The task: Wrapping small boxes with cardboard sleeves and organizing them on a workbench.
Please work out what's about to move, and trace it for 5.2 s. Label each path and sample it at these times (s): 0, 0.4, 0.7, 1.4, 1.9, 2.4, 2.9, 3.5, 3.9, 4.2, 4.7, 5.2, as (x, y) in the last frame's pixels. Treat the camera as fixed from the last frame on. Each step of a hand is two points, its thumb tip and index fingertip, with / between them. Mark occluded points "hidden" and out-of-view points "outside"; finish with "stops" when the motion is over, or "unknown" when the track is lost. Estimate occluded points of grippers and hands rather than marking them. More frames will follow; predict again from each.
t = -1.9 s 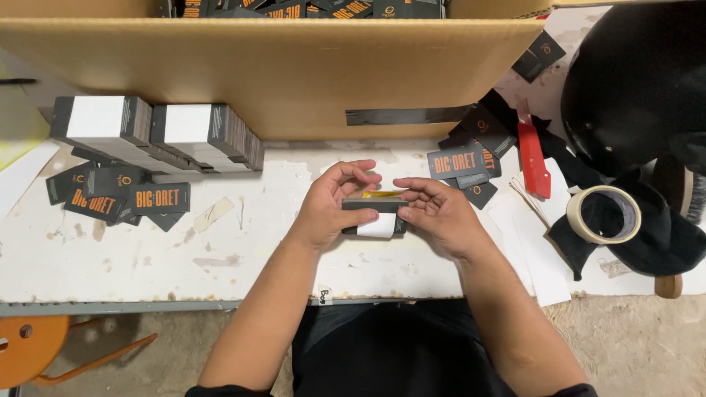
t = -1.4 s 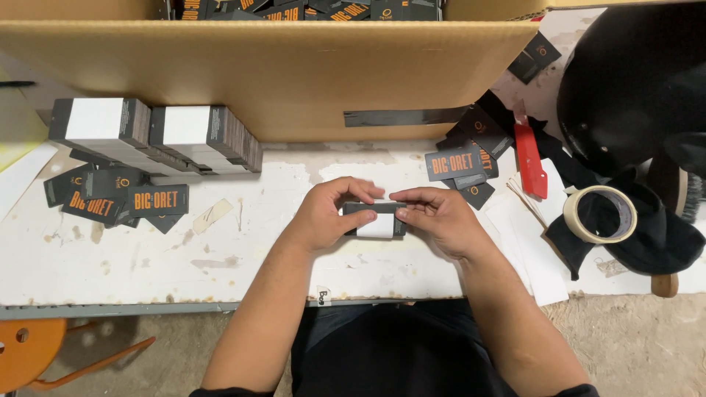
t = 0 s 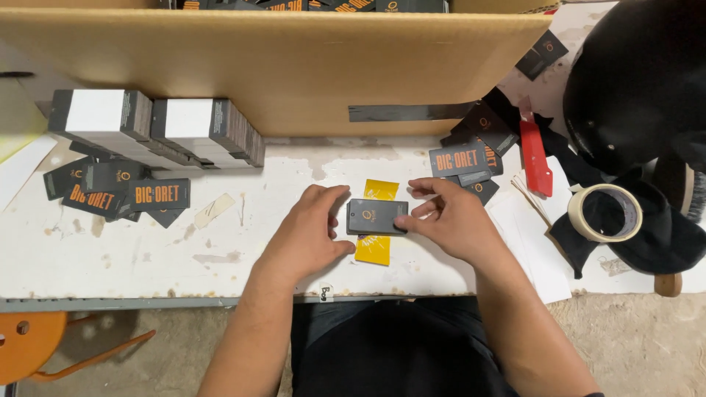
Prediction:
left hand: (351, 249)/(343, 192) (344, 231)/(360, 208) (339, 224)/(355, 209) (343, 227)/(358, 209) (362, 245)/(369, 197) (363, 249)/(364, 201) (361, 241)/(363, 203) (354, 242)/(358, 207) stops
right hand: (403, 221)/(413, 187) (400, 238)/(388, 203) (396, 240)/(393, 214) (395, 241)/(395, 226) (398, 239)/(392, 224) (398, 239)/(391, 225) (399, 238)/(392, 224) (396, 242)/(392, 223) (402, 239)/(397, 222) stops

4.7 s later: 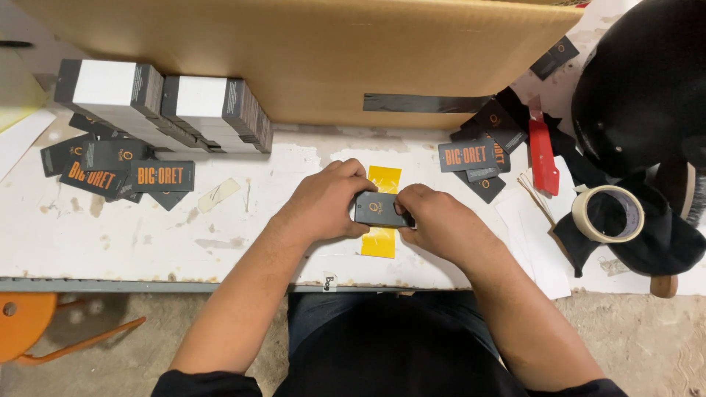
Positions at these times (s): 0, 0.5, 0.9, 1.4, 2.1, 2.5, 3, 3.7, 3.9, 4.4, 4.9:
left hand: (362, 231)/(371, 192) (363, 228)/(372, 195) (361, 229)/(366, 194) (353, 223)/(362, 198) (348, 220)/(363, 197) (356, 227)/(368, 191) (371, 226)/(372, 193) (377, 225)/(371, 206) (377, 225)/(371, 205) stops
right hand: (407, 228)/(404, 213) (409, 228)/(404, 214) (405, 230)/(399, 209) (405, 232)/(400, 210) (404, 230)/(401, 210) (406, 228)/(402, 209) (406, 230)/(402, 210) (404, 230)/(403, 212) (400, 229)/(403, 212) (394, 181)/(399, 153) (393, 189)/(390, 187)

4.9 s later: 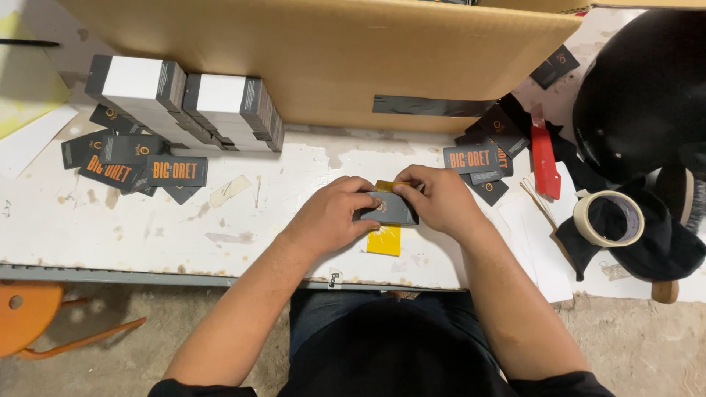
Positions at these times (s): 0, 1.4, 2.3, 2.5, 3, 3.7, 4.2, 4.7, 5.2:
left hand: (378, 224)/(376, 208) (379, 225)/(374, 208) (384, 226)/(374, 212) (383, 225)/(373, 213) (387, 226)/(386, 211) (381, 228)/(384, 213) (398, 224)/(390, 219) (395, 225)/(387, 218) (385, 225)/(388, 218)
right hand: (400, 190)/(397, 188) (401, 192)/(397, 191) (399, 210)/(396, 205) (399, 215)/(394, 208) (398, 225)/(395, 208) (397, 223)/(394, 209) (399, 222)/(396, 208) (388, 248)/(392, 234) (393, 240)/(388, 235)

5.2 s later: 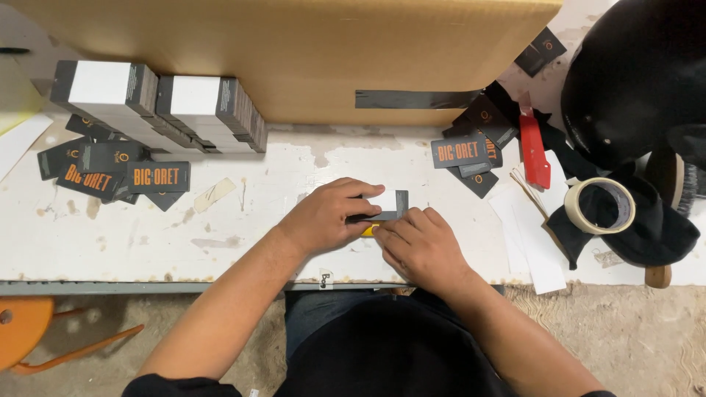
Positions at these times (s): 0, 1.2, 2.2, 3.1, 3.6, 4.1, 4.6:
right hand: (381, 237)/(376, 232) (381, 239)/(380, 239) (380, 217)/(382, 214) (387, 215)/(390, 208) (385, 213)/(387, 199) (408, 207)/(412, 174) (401, 226)/(408, 211)

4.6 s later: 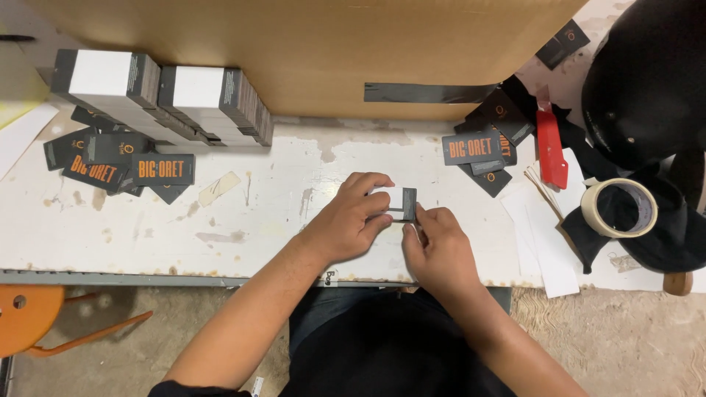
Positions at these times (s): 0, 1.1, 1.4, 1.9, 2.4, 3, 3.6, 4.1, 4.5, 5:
single black card with orange logo: hidden hidden hidden hidden (383, 205) (386, 205) (390, 201) (457, 154) (449, 153) (449, 153)
left hand: (394, 215)/(377, 222) (389, 211)/(386, 197) (390, 210)/(392, 191) (389, 212)/(390, 197) (391, 221)/(384, 176) (390, 223)/(383, 175) (391, 225)/(383, 174) (388, 218)/(386, 189) (389, 216)/(385, 197) (390, 214)/(382, 206)
right hand: (409, 225)/(416, 209) (395, 223)/(397, 193) (392, 217)/(392, 198) (393, 223)/(397, 193) (398, 227)/(406, 192) (403, 222)/(409, 191) (416, 205)/(415, 199) (464, 176)/(469, 171) (390, 226)/(397, 182) (393, 220)/(394, 189)

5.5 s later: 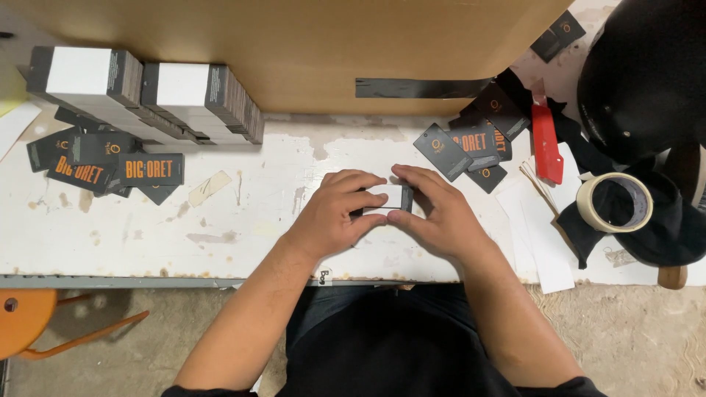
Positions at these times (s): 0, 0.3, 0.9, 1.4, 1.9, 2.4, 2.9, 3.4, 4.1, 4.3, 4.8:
stack of black printed cards: (384, 200) (389, 196) (389, 187) (383, 192) (382, 189) (379, 185) (378, 186) (369, 194) (374, 190) stops
left hand: (389, 217)/(385, 207) (390, 213)/(393, 201) (375, 198)/(368, 163) (375, 206)/(371, 184) (377, 200)/(385, 166) (379, 200)/(393, 172) (378, 199)/(378, 171) (373, 208)/(364, 186) (352, 199)/(366, 183) (352, 195)/(367, 186) (365, 190)/(371, 186)
right hand: (388, 214)/(398, 175) (391, 209)/(397, 177) (391, 202)/(420, 145) (381, 209)/(395, 175) (382, 200)/(398, 168) (384, 196)/(395, 166) (395, 198)/(393, 169) (375, 213)/(380, 176) (395, 197)/(386, 169) (395, 197)/(386, 170) (394, 198)/(396, 170)

